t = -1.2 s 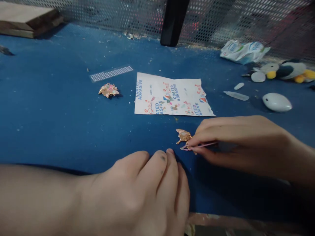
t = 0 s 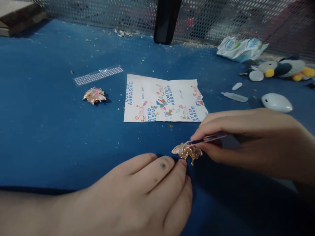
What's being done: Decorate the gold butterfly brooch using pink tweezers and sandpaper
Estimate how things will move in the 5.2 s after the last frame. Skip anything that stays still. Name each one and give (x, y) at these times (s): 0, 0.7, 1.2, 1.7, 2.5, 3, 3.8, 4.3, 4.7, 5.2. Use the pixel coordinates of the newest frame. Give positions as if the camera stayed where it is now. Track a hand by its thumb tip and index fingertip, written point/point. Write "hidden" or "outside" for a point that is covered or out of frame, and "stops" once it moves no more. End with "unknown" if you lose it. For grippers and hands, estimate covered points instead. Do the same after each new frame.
gold butterfly brooch: (187, 151) (187, 152) (186, 152) (187, 152) (187, 152) (187, 151) (193, 156) stops
pink tweezers: (205, 140) (198, 142) (196, 140) (198, 139) (196, 140) (195, 137) (203, 131) (203, 131) (203, 131) hidden
small translucent glue tube: (235, 97) (235, 97) (235, 97) (235, 97) (235, 97) (235, 97) (238, 94) (239, 93) (214, 120) (206, 134)
left hand: (187, 210)/(190, 181) (183, 206)/(190, 183) (187, 208)/(190, 183) (188, 211)/(190, 184) (193, 219)/(189, 183) (188, 220)/(191, 185) (187, 220)/(195, 188) (187, 224)/(197, 187) (185, 220)/(193, 183) (185, 213)/(193, 184)
right hand: (196, 144)/(195, 146) (192, 147)/(186, 150) (191, 147)/(184, 147) (190, 148)/(186, 147) (190, 145)/(185, 147) (190, 143)/(186, 142) (211, 111)/(207, 110) (231, 92)/(229, 95) (200, 128)/(194, 119) (187, 136)/(193, 149)

